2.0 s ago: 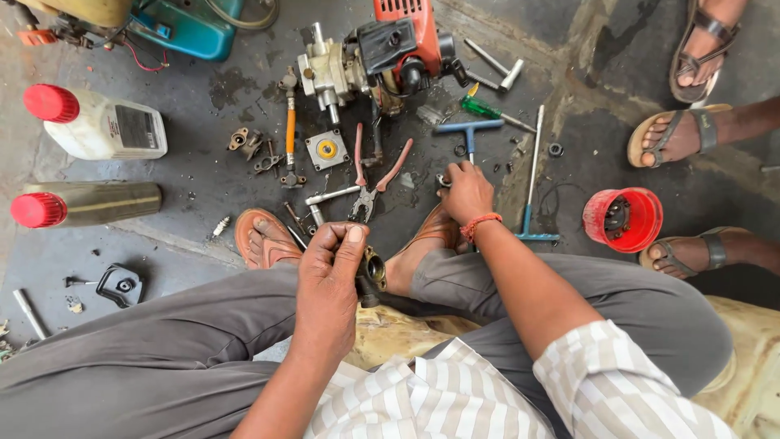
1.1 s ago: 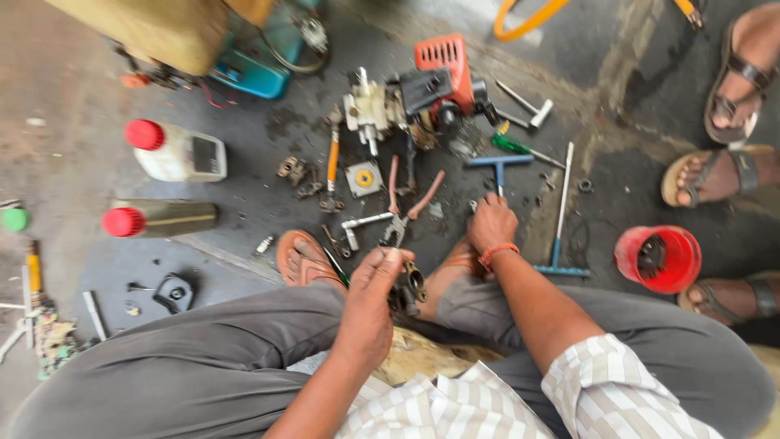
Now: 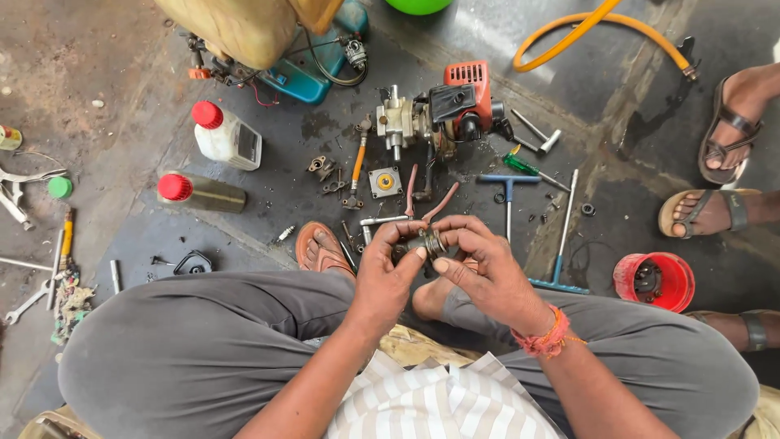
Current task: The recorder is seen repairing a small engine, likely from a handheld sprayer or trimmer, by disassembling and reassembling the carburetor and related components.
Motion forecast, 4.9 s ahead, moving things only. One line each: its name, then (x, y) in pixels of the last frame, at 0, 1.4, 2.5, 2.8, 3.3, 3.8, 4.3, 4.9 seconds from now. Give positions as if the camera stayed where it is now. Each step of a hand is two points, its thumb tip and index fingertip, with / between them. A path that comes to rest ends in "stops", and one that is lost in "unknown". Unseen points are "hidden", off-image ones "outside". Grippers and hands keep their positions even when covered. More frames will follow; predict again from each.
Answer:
dark flanged metal pump cylinder: (427, 246) (452, 241) (436, 253) (428, 256) (426, 253) (436, 231) (436, 246) (402, 195)
left hand: (423, 251)/(424, 229) (456, 258)/(453, 223) (419, 228)/(427, 227) (417, 230)/(419, 229) (412, 226)/(416, 228) (416, 226)/(425, 214) (413, 235)/(426, 231) (387, 182)/(384, 182)
right hand: (438, 265)/(434, 249) (459, 257)/(453, 246) (422, 287)/(454, 243) (413, 287)/(443, 250) (407, 275)/(440, 256) (437, 255)/(444, 237) (439, 260)/(449, 246) (428, 191)/(457, 127)

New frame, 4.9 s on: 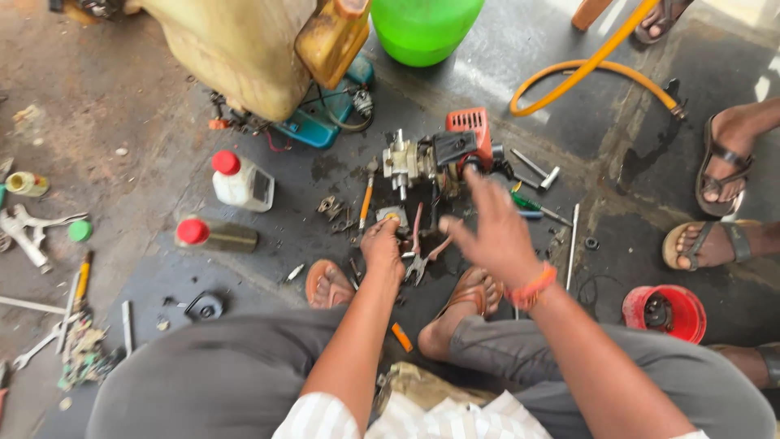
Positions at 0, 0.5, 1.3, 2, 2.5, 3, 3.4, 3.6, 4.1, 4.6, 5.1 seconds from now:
small engine with red cover and metal pump: (444, 151) (429, 155) (479, 154) (476, 144) (476, 149) (478, 146) (473, 157) stops
dark flanged metal pump cylinder: (414, 236) (398, 216) (423, 132) (433, 125) (436, 128) (430, 123) (415, 149) stops
dark flanged metal pump cylinder: (331, 207) (331, 207) (331, 207) (331, 207) (331, 207) (331, 207) (331, 207) (331, 208) (330, 210) (496, 237) (487, 274)
left hand: (396, 218)/(393, 218) (401, 206)/(395, 207) (434, 133)/(422, 132) (441, 130)/(427, 127) (431, 121)/(429, 130) (431, 121)/(427, 126) (394, 140)/(386, 138) (324, 174)/(319, 176) (341, 217)/(314, 214) (492, 256)/(482, 230) (469, 289)/(453, 281)
right hand: (440, 229)/(466, 168) (423, 143)/(443, 114) (505, 145)/(511, 145) (454, 143)/(472, 98) (461, 154)/(470, 101) (456, 155)/(472, 103) (471, 148)/(486, 108) (486, 234)/(489, 189) (478, 288)/(474, 251) (498, 259)/(497, 255) (469, 309)/(459, 296)

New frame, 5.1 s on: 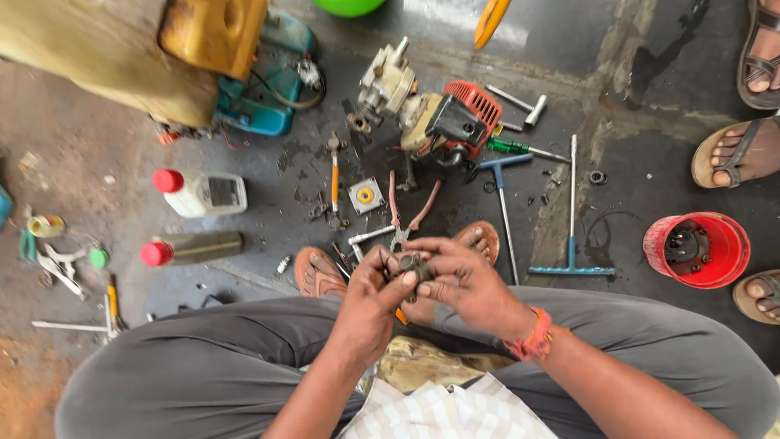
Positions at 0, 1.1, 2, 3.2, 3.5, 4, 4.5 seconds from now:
dark flanged metal pump cylinder: (411, 268) (404, 281) (161, 297) (217, 310) (248, 303) (296, 290) (293, 289)
green-handled screwdriver: (355, 295) (355, 295) (355, 295) (328, 276) (301, 310) (325, 307) (324, 303)
left hand: (414, 278)/(397, 271) (399, 255)/(402, 271) (146, 279)/(178, 287) (246, 257)/(275, 283) (283, 253)/(304, 281) (322, 252)/(336, 271) (319, 252)/(336, 272)
right hand: (420, 297)/(409, 285) (422, 293)/(418, 267) (479, 214)/(478, 215) (353, 289)/(333, 257) (337, 329)/(317, 304) (358, 327)/(339, 302) (362, 328)/(340, 296)

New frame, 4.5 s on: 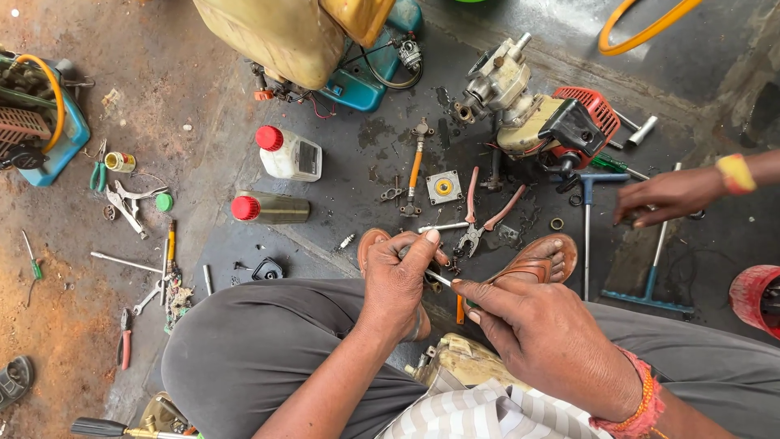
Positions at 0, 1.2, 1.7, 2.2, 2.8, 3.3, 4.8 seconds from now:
dark flanged metal pump cylinder: (423, 268) (414, 266) (419, 269) (421, 271) (410, 266) (419, 266) (439, 289)
green-handled screwdriver: (458, 288) (454, 273) (457, 284) (456, 287) (448, 278) (463, 270) (477, 250)
left hand: (434, 236)/(445, 259) (401, 221)/(419, 246) (424, 231)/(433, 255) (427, 235)/(436, 259) (404, 224)/(411, 248) (408, 224)/(428, 248) (422, 240)/(456, 250)
right hand: (482, 320)/(459, 284) (469, 299)/(447, 259) (481, 313)/(455, 277) (478, 313)/(454, 282) (466, 303)/(442, 270) (470, 290)/(457, 253) (540, 272)/(535, 241)

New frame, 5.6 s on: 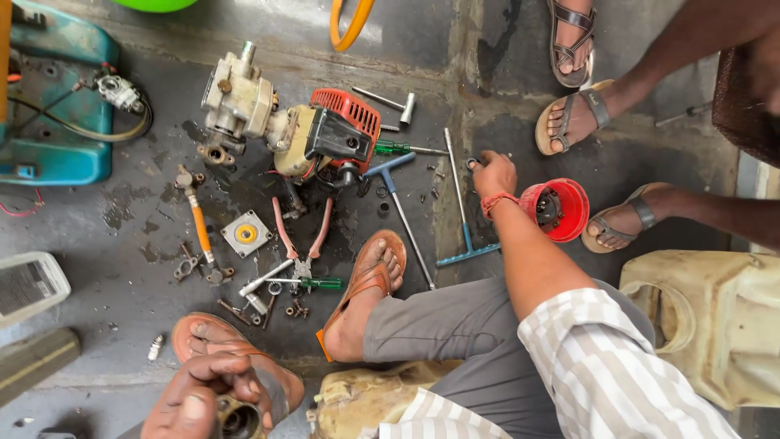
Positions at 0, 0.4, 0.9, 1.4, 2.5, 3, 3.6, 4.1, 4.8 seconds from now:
dark flanged metal pump cylinder: (238, 420) (256, 410) (265, 409) (258, 427) (287, 390) (275, 400) (280, 397) (285, 392) (279, 399)
black ring seal: (474, 165) (450, 197) (393, 274) outside hidden hidden hidden hidden hidden
left hand: (195, 388)/(240, 369) (236, 366)/(258, 355) (216, 364)/(269, 359) (237, 368)/(262, 382) (280, 358)/(272, 340) (243, 352)/(256, 332) (261, 356)/(274, 346) (271, 352)/(279, 340) (250, 361)/(277, 350)
right hand: (471, 165)/(480, 158) (466, 172)/(474, 168) (346, 306)/(353, 287) outside (296, 402)/(297, 374) (421, 151)/(422, 132) (488, 183)/(492, 179) (482, 184)/(487, 183) (304, 381)/(297, 370)

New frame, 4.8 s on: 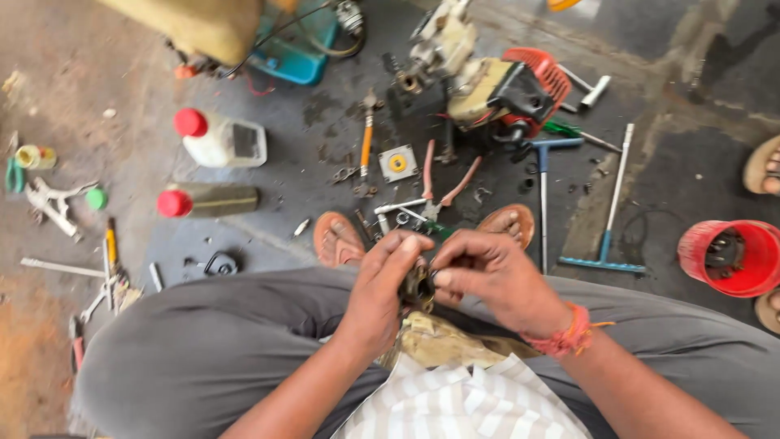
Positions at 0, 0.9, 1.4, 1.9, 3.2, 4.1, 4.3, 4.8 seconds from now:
dark flanged metal pump cylinder: (418, 284) (423, 277) (410, 287) (409, 285) (406, 308) (442, 303) (448, 315) (442, 291)
left hand: (409, 242)/(427, 247) (427, 254)/(430, 248) (407, 249)/(414, 246) (405, 248)/(416, 247) (421, 311)/(425, 285) (450, 319)/(448, 297) (453, 322)/(453, 304) (450, 306)/(444, 282)
right hand: (443, 279)/(439, 269) (426, 286)/(416, 266) (530, 192)/(532, 185) (527, 184)/(532, 181) (473, 320)/(462, 305) (468, 313)/(473, 289) (472, 332)/(468, 292) (457, 300)/(471, 263)

